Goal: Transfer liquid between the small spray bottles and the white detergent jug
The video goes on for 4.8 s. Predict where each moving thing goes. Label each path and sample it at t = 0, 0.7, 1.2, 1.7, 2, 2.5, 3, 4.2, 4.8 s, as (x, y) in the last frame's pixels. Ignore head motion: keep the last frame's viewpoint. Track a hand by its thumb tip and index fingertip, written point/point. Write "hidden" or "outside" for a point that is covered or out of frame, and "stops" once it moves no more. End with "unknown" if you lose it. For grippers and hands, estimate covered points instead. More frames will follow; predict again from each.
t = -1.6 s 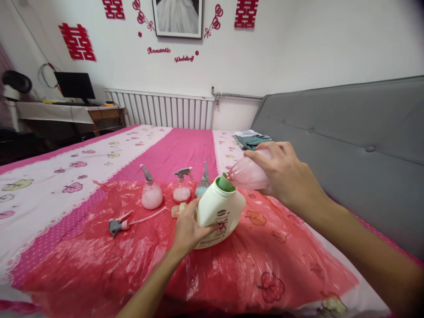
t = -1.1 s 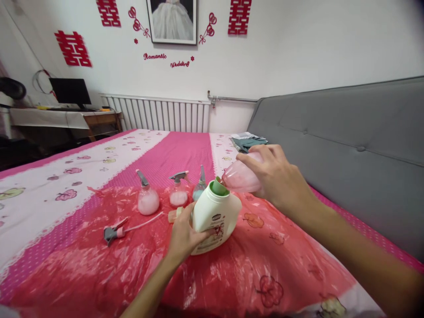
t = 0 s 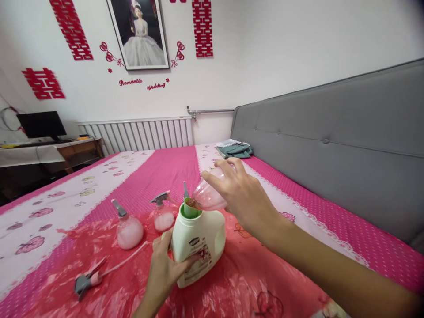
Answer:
round pink spray bottle: (212, 192) (209, 190) (205, 188) (204, 185) (199, 182) (194, 185) (189, 185) (186, 184) (185, 182)
left hand: (197, 253)/(184, 232) (196, 253)/(183, 233) (197, 254)/(184, 231) (196, 254)/(183, 230) (197, 254)/(183, 230) (197, 257)/(182, 233) (196, 259)/(180, 233) (192, 264)/(178, 243) (191, 263)/(176, 241)
right hand: (230, 184)/(206, 176) (229, 182)/(201, 176) (227, 179)/(197, 176) (226, 180)/(198, 176) (224, 178)/(191, 175) (212, 177)/(183, 181) (208, 175)/(178, 182) (201, 173)/(174, 182) (203, 168)/(177, 177)

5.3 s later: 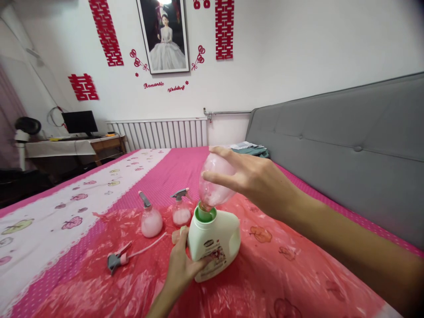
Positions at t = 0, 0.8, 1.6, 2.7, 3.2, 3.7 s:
round pink spray bottle: (217, 180) (229, 192) (245, 208) hidden hidden hidden
grey and pink spray head with tube: (117, 261) (117, 261) (117, 261) (119, 266) (107, 269) (108, 285)
left hand: (211, 253)/(198, 234) (211, 253)/(197, 231) (214, 250)/(200, 227) (123, 270)/(125, 256) (112, 271)/(118, 262) (109, 304)/(123, 280)
right hand: (235, 167)/(210, 175) (236, 204)/(224, 175) (257, 210)/(240, 197) unknown

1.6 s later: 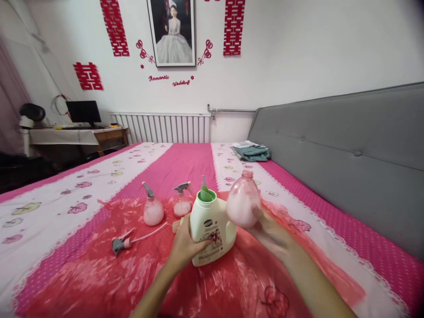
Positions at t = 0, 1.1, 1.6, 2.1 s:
grey and pink spray head with tube: (121, 245) (124, 248) (114, 250) (119, 259)
left hand: (212, 238)/(200, 217) (126, 253)/(127, 240) (117, 253)/(122, 245) (116, 277)/(129, 258)

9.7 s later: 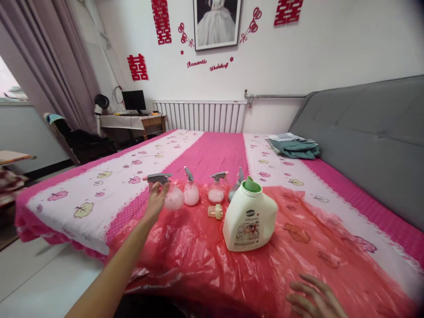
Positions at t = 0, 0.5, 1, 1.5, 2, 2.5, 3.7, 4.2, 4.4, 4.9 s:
white detergent jug: (250, 218) (250, 218) (250, 219) (271, 219) (272, 220) (276, 217) (274, 210) stops
grey and pink spray head with tube: (158, 179) (169, 176) stops
round pink spray bottle: (216, 193) (216, 193) (216, 193) (216, 193) (216, 193) (215, 192) (220, 189) (220, 240) (227, 244) (234, 237)
grey and pink spray head with tube: (219, 177) (219, 177) (219, 177) (219, 177) (219, 177) (217, 175) (225, 162) (233, 211) (232, 213) (241, 205)
translucent yellowish jug cap: (215, 211) (215, 211) (215, 211) (214, 208) (211, 199) stops
left hand: (169, 179)/(168, 183) (175, 180)/(174, 183) (172, 197)/(165, 192) (210, 213)/(214, 206) (209, 210)/(209, 208) (217, 191)/(211, 185) (226, 173)/(226, 172) (234, 215)/(239, 220) (233, 220)/(237, 214) (235, 218)/(234, 209)

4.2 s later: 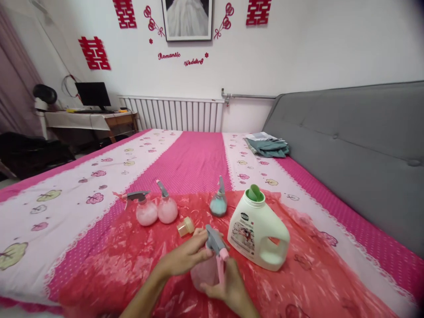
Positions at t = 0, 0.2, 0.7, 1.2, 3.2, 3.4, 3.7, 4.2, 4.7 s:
round pink spray bottle: (204, 273) (211, 274) (219, 263) (220, 264) hidden (305, 290) (325, 247) (291, 198) (287, 197)
grey and pink spray head with tube: (216, 243) (215, 248) (225, 234) (215, 231) (209, 220) stops
left hand: (217, 250)/(223, 248) (216, 251)/(221, 239) (219, 248)/(217, 233) (220, 243)/(223, 234) (211, 223)/(206, 224) (209, 225)/(207, 226) (241, 218)/(230, 197) (268, 216)/(258, 189) (268, 218)/(258, 191)
right hand: (202, 280)/(208, 239) (206, 279)/(212, 242) (209, 267)/(224, 243) (212, 268)/(226, 243) unknown

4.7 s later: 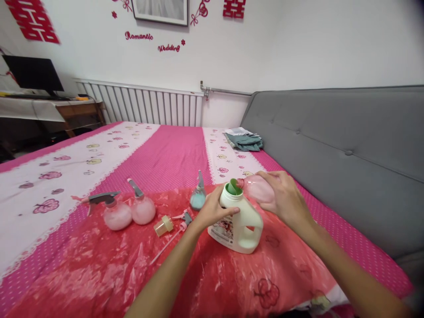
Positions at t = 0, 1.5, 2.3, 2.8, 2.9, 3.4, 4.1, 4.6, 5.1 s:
round pink spray bottle: (258, 188) (255, 182) (255, 180) (254, 179) (254, 179) (247, 173) (240, 173) stops
right hand: (263, 198)/(257, 175) (265, 190)/(251, 171) (264, 184)/(248, 171) (265, 179)/(247, 169) (266, 178)/(246, 169) (253, 173)/(241, 170) (243, 169)/(235, 172) (246, 169)/(236, 171) (243, 173)/(236, 176)

